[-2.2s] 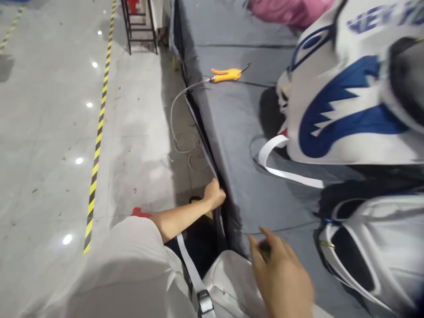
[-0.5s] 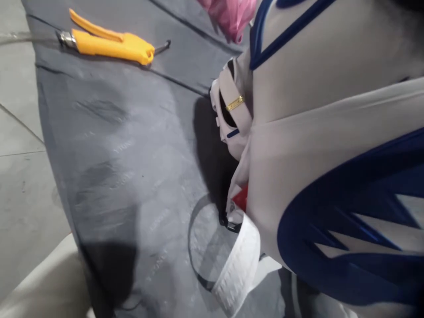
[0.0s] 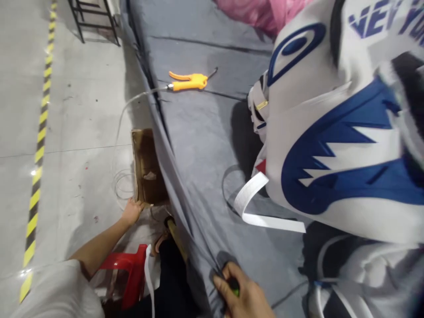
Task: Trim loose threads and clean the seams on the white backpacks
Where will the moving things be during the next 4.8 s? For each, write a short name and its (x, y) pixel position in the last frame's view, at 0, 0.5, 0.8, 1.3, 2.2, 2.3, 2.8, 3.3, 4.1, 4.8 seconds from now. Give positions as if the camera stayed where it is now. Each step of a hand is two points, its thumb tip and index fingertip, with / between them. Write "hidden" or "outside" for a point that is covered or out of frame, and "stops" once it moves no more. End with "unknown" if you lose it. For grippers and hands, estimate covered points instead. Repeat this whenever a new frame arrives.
open cardboard box: (150, 168) (90, 180) stops
green thread trimmer with black cord: (233, 288) outside hidden hidden hidden hidden hidden hidden hidden hidden
bunch of black pen-like tools: hidden hidden hidden hidden hidden hidden (148, 177) (137, 180) (85, 181) (108, 193)
grey table cover: (205, 168) (204, 163) (203, 159) (209, 160) (202, 170) (202, 169) (198, 170) (201, 169) (205, 171) (202, 167)
left hand: (148, 205)/(146, 201) (141, 208)/(126, 182) (136, 216)/(135, 207) (159, 197)/(169, 190) (146, 193)/(159, 184) (149, 195)/(158, 190) (146, 182)/(149, 178) (134, 172)/(132, 174) (71, 164)/(57, 158) (150, 215)/(149, 208)
right hand: (220, 276)/(224, 286) outside/(148, 297) outside/(158, 292) (197, 256)/(216, 234) (197, 254)/(219, 229) stops

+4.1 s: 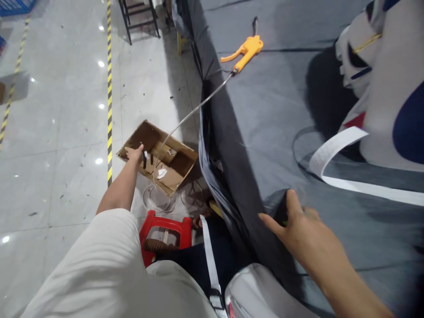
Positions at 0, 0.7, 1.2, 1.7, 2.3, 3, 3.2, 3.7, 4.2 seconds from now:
bunch of black pen-like tools: (146, 158) (165, 168) (165, 168) (165, 168) (165, 168) hidden hidden hidden hidden
bunch of white scraps and green tool: hidden (205, 167) (205, 167) (205, 166) (205, 165) (184, 160) (157, 159) (138, 151) (143, 152)
left hand: (143, 141)/(133, 137) (202, 187)/(200, 182) (204, 169)/(200, 159) (224, 177)/(222, 168) (214, 171)/(211, 171) (188, 159)/(190, 159) (160, 156)/(161, 156) (141, 149)/(141, 152) (147, 149)/(144, 151)

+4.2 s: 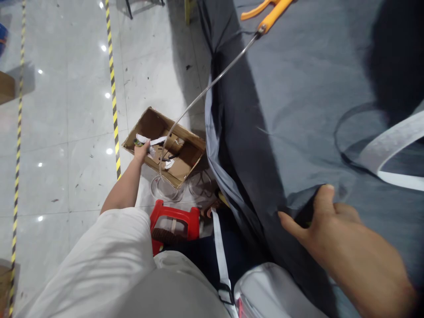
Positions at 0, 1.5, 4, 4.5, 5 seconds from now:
bunch of white scraps and green tool: (147, 142) (164, 157) stops
bunch of green and black tools: hidden hidden hidden (225, 163) (203, 159)
red plastic tag string: hidden (291, 166) (283, 156) (281, 156) (285, 156)
grey table cover: hidden (296, 130) hidden (288, 134) (288, 134)

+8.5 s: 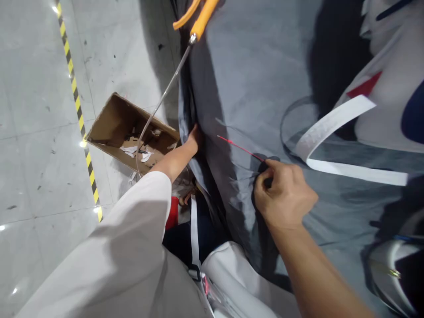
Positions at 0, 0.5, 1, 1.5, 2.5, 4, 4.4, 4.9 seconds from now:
open cardboard box: (132, 134) (132, 134) (132, 134) (132, 134) (132, 134) (134, 141) (134, 147) (125, 165)
red plastic tag string: (240, 148) (240, 146) (240, 146) (238, 145) (241, 147) (240, 145) (244, 143) (215, 144)
grey table cover: (245, 124) hidden hidden hidden (220, 133) stops
right hand: (267, 170)/(262, 161) (266, 169)/(261, 160) (268, 169)/(262, 160) (267, 168)/(262, 160) (263, 168)/(263, 160) (265, 167)/(264, 158) (266, 167)/(264, 158) (207, 174)/(205, 172)

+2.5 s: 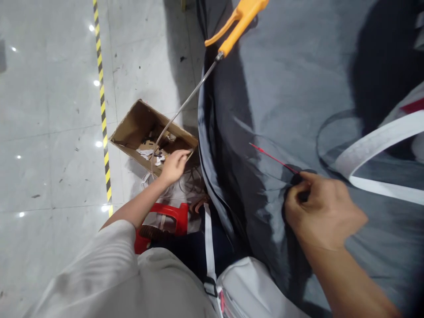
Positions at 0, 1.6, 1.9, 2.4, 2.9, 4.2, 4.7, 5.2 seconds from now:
open cardboard box: (152, 140) (153, 143) (153, 149) (143, 166) (156, 164) (161, 189) (152, 186) (152, 188)
green thread trimmer: hidden hidden hidden hidden hidden hidden (162, 158) (151, 159)
red plastic tag string: (272, 158) (270, 156) (276, 153) (244, 152) hidden hidden hidden hidden
left hand: (187, 159)/(192, 155) (161, 164)/(160, 167) (150, 173)/(148, 175) (147, 186)/(145, 187) (148, 194)/(146, 193) (145, 214)/(149, 199) (181, 161)/(177, 157) (169, 174)/(166, 170)
right hand: (298, 182)/(297, 173) (300, 181)/(298, 171) (301, 181)/(298, 172) (233, 182)/(229, 180) (209, 187)/(216, 176) (211, 209)/(212, 208) (217, 228)/(215, 235) (210, 236)/(207, 237)

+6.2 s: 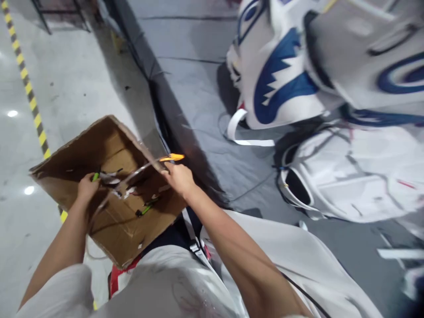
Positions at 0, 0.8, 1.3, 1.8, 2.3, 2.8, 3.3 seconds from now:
open cardboard box: (113, 190) (117, 174) stops
green thread trimmer: (98, 177) outside outside outside outside outside outside
left hand: (103, 178)/(102, 175) outside/(325, 309) outside outside outside outside outside
right hand: (165, 172)/(167, 169) outside unknown

